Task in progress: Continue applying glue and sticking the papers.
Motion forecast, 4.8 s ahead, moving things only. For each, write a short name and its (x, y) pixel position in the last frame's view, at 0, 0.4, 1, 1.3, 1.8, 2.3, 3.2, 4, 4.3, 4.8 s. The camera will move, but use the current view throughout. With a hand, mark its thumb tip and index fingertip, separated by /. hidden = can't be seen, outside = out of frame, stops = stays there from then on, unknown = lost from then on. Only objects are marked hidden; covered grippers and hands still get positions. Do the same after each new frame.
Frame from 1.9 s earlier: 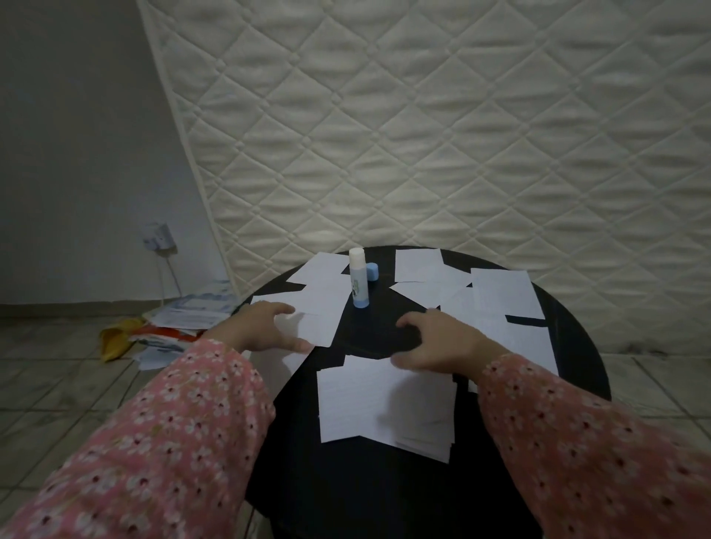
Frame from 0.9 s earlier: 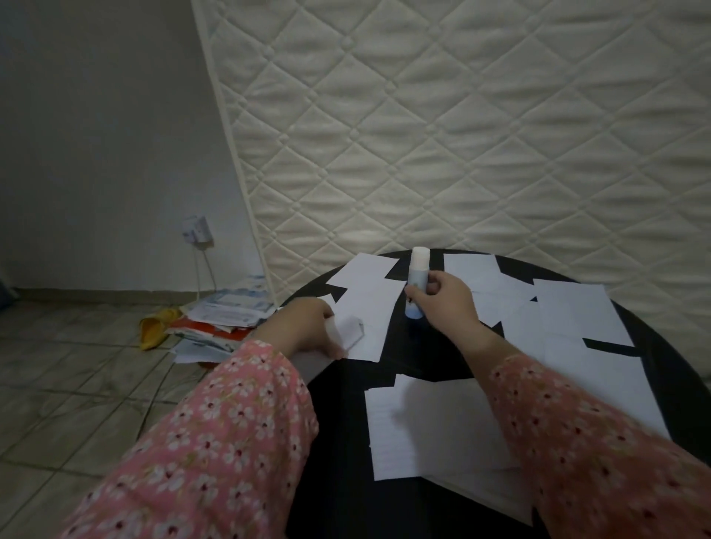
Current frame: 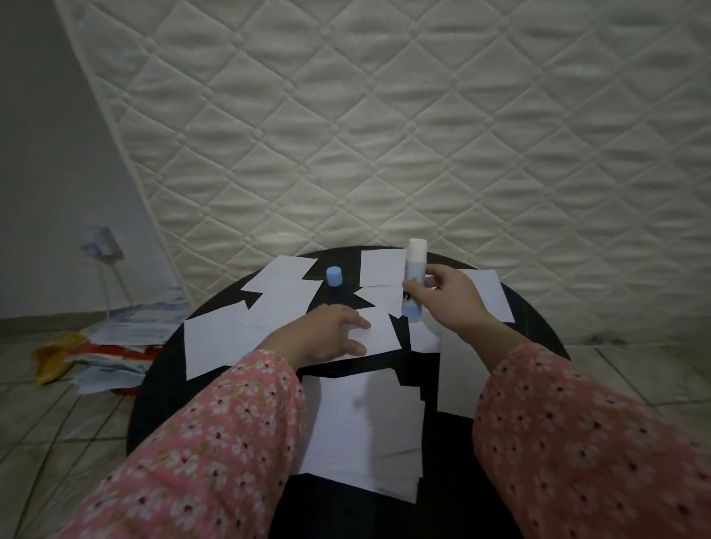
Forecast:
glue stick: (414, 278) (372, 271) (336, 296) (359, 313) (371, 319) (360, 305) (352, 321) (306, 286) (351, 322) (317, 320)
white lined paper sheet: (361, 333) (348, 337) (344, 338) (352, 344) (355, 346) (351, 343) (359, 343) (343, 339) (352, 345) (347, 340)
left hand: (365, 350)/(369, 323) (366, 297)/(368, 299) (335, 276)/(334, 275) (368, 296)/(363, 289) (381, 307)/(375, 301) (368, 284)/(360, 276) (366, 309)/(359, 298) (306, 260)/(303, 262) (364, 308)/(358, 300) (332, 308)/(326, 300)
right hand: (405, 279)/(414, 269) (369, 277)/(366, 278) (380, 350)/(382, 333) (386, 348)/(379, 326) (386, 347)/(378, 326) (385, 352)/(379, 328) (384, 352)/(379, 328) (376, 355)/(382, 334) stops

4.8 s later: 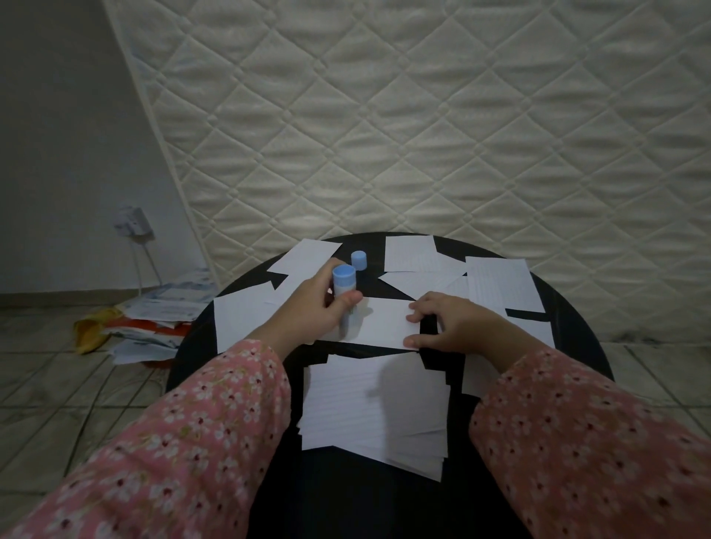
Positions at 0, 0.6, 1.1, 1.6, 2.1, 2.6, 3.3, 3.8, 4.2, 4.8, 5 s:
glue stick: (345, 300) (300, 262) (381, 275) (390, 262) (396, 277) (369, 282) (332, 287) (305, 243) (314, 248) (316, 254) (336, 266)
white lined paper sheet: (372, 322) (370, 313) (381, 335) (385, 332) (383, 337) (375, 332) (370, 331) (370, 326) (371, 319) stops
left hand: (359, 289)/(353, 281) (289, 232)/(287, 240) (392, 279)/(375, 248) (403, 262)/(384, 237) (407, 283)/(398, 250) (377, 286)/(371, 254) (342, 292)/(333, 260) (314, 239)/(295, 230) (323, 244)/(305, 230) (326, 250)/(305, 234) (346, 260)/(327, 240)
right hand: (404, 342)/(407, 320) (405, 342)/(406, 318) (406, 345)/(405, 311) (405, 347)/(408, 315) (406, 347)/(406, 314) (405, 346)/(406, 315) (406, 346)/(402, 311) (405, 346)/(408, 314) (388, 333)/(406, 313) (392, 321)/(397, 318) (403, 322)/(394, 305)

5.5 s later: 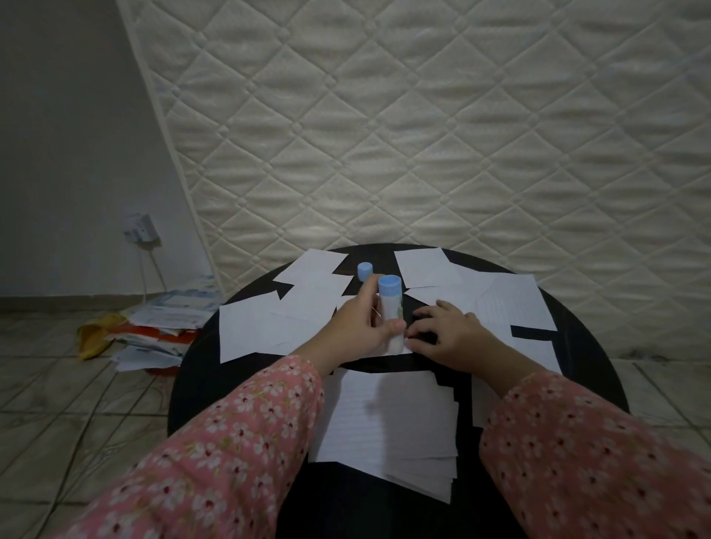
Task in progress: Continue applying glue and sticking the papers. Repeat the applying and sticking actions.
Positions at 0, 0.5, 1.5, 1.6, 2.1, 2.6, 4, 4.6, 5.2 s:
glue stick: (391, 315) (364, 312) (352, 265) (363, 267) (385, 273) (346, 281) (327, 284) (343, 285) (344, 286)
white lined paper sheet: (378, 331) (378, 330) (373, 336) (372, 338) (376, 338) (376, 336) (386, 337) (394, 340) (400, 340)
white lined paper sheet: (529, 358) (529, 358) (529, 358) (529, 358) (529, 358) (529, 358) (529, 358) (529, 358) (508, 383)
left hand: (405, 318)/(396, 283) (375, 322)/(371, 283) (364, 262)/(344, 243) (375, 266)/(360, 246) (394, 279)/(386, 253) (356, 284)/(346, 253) (336, 302)/(324, 274) (356, 306)/(330, 282) (377, 349)/(369, 323)
right hand: (405, 340)/(402, 333) (405, 341)/(400, 335) (391, 331)/(389, 307) (385, 331)/(386, 300) (388, 334)/(391, 304) (388, 334)/(389, 304) (408, 350)/(396, 325) (426, 341)/(416, 319) (499, 399)/(494, 336)

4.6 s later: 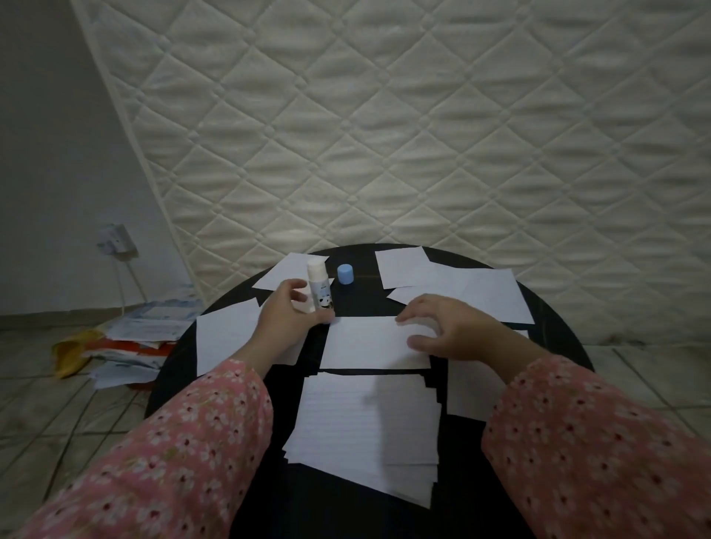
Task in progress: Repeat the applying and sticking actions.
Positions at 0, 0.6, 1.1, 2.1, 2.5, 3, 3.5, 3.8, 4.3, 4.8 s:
white lined paper sheet: (374, 342) (381, 342) (384, 345) (380, 366) (380, 366) hidden hidden hidden hidden hidden
white lined paper sheet: (478, 383) (495, 381) (490, 353) (374, 323) (379, 331) (380, 343) (378, 351) (385, 347) stops
left hand: (334, 310)/(308, 287) (357, 353)/(349, 326) (360, 355)/(351, 328) (336, 325)/(329, 310) (343, 330)/(331, 316) (348, 342)/(328, 327) (376, 338)/(379, 318) (387, 345)/(382, 324) (370, 336)/(347, 340) (374, 361)/(369, 323)
right hand: (406, 341)/(395, 319) (478, 396)/(472, 333) (475, 346)/(464, 322) (456, 341)/(438, 307) (417, 310)/(425, 284) (417, 324)/(419, 307) (381, 340)/(376, 317) (393, 344)/(386, 322) (392, 343)/(384, 320) (403, 357)/(396, 327)

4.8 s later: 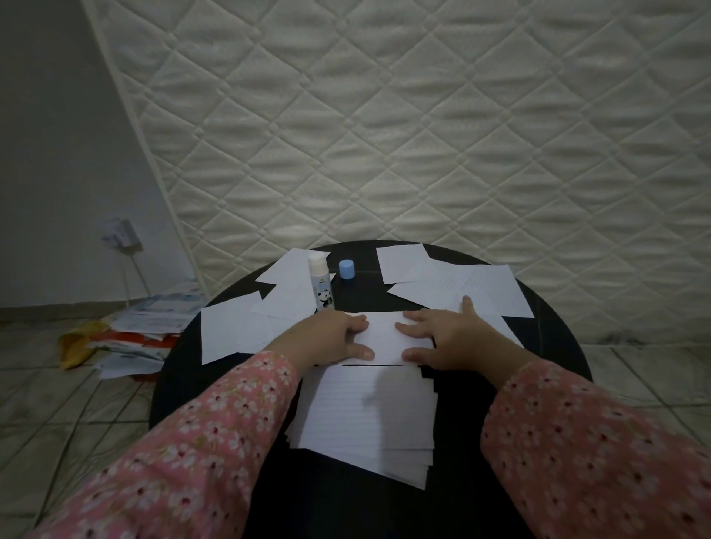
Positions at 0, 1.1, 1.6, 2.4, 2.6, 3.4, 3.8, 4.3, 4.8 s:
white lined paper sheet: (383, 339) (380, 338) (384, 338) (380, 333) (378, 334) (375, 336) (375, 332) (390, 309) (389, 383)
left hand: (374, 353)/(370, 317) (338, 343)/(349, 327) (365, 349)/(364, 318) (336, 291)/(321, 280) (339, 288)/(322, 276) (334, 292)/(317, 278) (332, 291)/(316, 279) (333, 290)/(319, 277) (309, 302)/(298, 284)
right hand: (402, 349)/(395, 320) (418, 357)/(403, 324) (405, 341)/(408, 314) (400, 333)/(414, 305) (401, 333)/(409, 287) (399, 333)/(407, 306) (402, 331)/(400, 306) (411, 275)/(415, 259) (390, 340)/(389, 329)

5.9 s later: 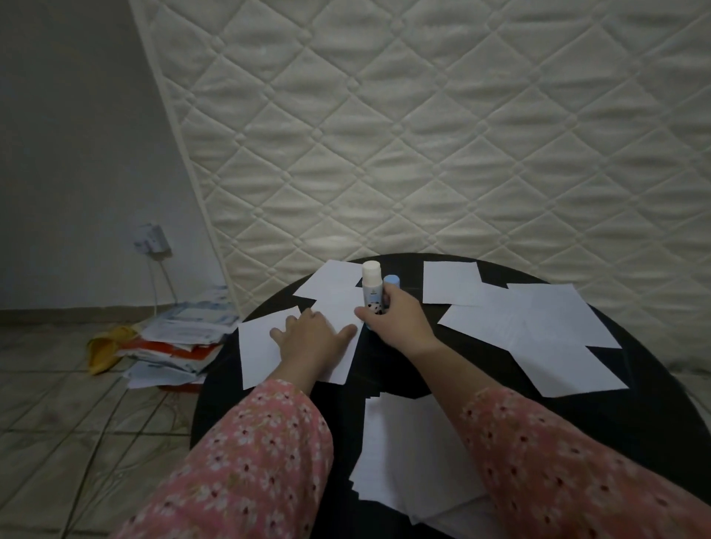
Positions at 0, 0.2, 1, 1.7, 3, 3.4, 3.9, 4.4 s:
glue stick: (373, 293) (374, 296) (498, 284) (478, 319) (412, 309) (435, 334) (457, 353) (451, 356)
white lined paper sheet: (433, 450) (433, 450) (433, 450) (449, 448) (423, 466) stops
white paper sheet: (339, 309) (342, 310) (429, 354) (444, 360) (418, 369) (429, 374) stops
stack of lined papers: (400, 472) (400, 472) (400, 472) (414, 482) (410, 537) stops
left hand: (353, 322)/(319, 321) (352, 322)/(325, 326) (402, 366)/(398, 337) (462, 438)/(465, 393) (413, 276)/(415, 291) (458, 347)/(443, 317) (473, 358)/(472, 337) (466, 367)/(459, 333)
right hand: (357, 310)/(370, 292) (362, 308)/(372, 294) (482, 294)/(491, 287) (465, 325)/(474, 312) (464, 386)/(459, 344) (465, 384)/(457, 339) (467, 394)/(458, 344) (461, 395)/(463, 356)

